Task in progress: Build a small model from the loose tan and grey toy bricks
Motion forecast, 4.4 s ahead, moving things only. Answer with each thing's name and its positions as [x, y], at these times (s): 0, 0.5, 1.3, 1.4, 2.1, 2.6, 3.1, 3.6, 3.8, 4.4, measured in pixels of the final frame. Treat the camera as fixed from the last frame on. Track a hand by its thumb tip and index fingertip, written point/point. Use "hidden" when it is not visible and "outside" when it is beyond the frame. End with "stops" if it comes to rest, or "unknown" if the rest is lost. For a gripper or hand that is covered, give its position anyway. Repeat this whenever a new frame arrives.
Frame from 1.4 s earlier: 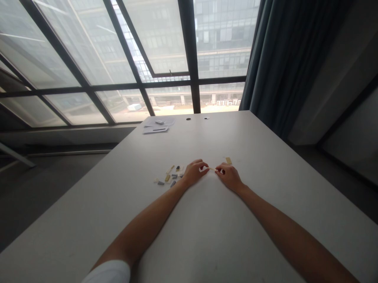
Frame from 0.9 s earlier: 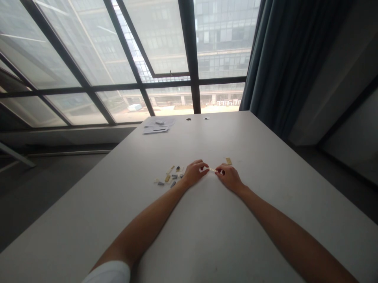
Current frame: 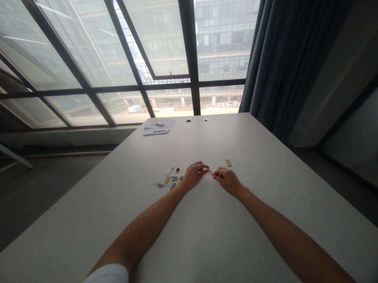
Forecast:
right hand: [215, 177]/[214, 177] [214, 175]/[213, 177] [214, 176]/[212, 176] [214, 176]/[212, 176] [212, 180]/[210, 172] [212, 180]/[209, 171] [213, 181]/[210, 173] [213, 180]/[211, 172] [214, 179]/[212, 169] [213, 177]/[213, 167]

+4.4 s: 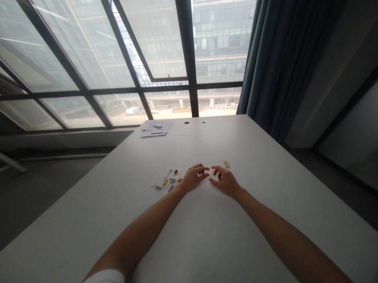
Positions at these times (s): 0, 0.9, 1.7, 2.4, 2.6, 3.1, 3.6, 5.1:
right hand: [212, 179]/[211, 169] [212, 177]/[212, 168] [212, 176]/[213, 167] [211, 176]/[213, 168] [211, 175]/[213, 168] [211, 175]/[213, 168] [213, 173]/[214, 170] [214, 172]/[213, 171]

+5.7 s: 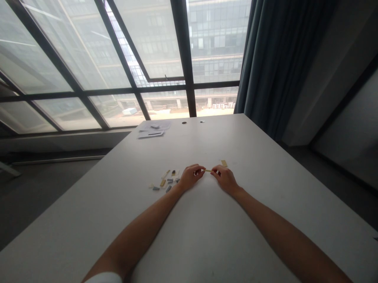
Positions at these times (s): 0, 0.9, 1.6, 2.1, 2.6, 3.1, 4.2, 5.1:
right hand: [212, 172]/[212, 173] [212, 173]/[211, 173] [211, 174]/[211, 174] [210, 176]/[210, 176] [210, 175]/[209, 176] [210, 177]/[209, 177] [208, 180]/[206, 170] [208, 182]/[205, 172]

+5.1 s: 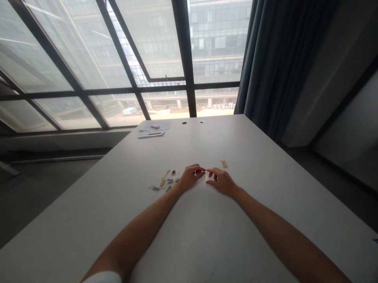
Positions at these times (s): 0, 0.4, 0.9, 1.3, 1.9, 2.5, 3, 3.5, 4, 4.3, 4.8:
long thin tan toy brick: [206, 176] [206, 176] [207, 174] [208, 172] [208, 172] [208, 172] [208, 172] [208, 172] [208, 172] [210, 168] [230, 152]
right hand: [208, 182]/[205, 172] [208, 182]/[206, 173] [208, 180]/[208, 171] [208, 178]/[209, 168] [208, 178]/[209, 168] [208, 178]/[208, 168] [208, 179]/[208, 169] [208, 178]/[209, 168] [209, 178]/[209, 168] [210, 173]/[212, 164] [229, 156]/[232, 149]

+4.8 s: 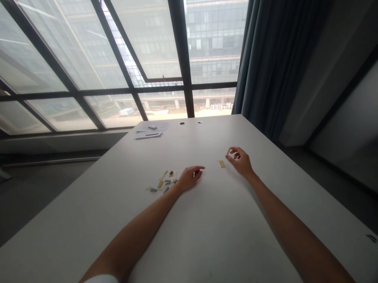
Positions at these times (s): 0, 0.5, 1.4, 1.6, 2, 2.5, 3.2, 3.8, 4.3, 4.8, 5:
long thin tan toy brick: [228, 153] [231, 159] [229, 163] [229, 163] [228, 163] [227, 164] stops
right hand: [227, 156]/[230, 149] [231, 161]/[232, 157] [229, 166]/[230, 160] [229, 166]/[230, 160] [230, 166]/[230, 163] [229, 165]/[228, 163] stops

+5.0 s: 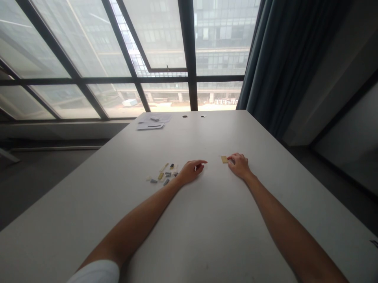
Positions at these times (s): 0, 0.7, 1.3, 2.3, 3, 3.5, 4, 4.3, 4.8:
right hand: [229, 162]/[228, 159] [229, 162]/[228, 160] [229, 162]/[228, 159] [231, 162]/[228, 160] [232, 160]/[229, 159] [225, 157]/[221, 158] [208, 178]/[206, 182] stops

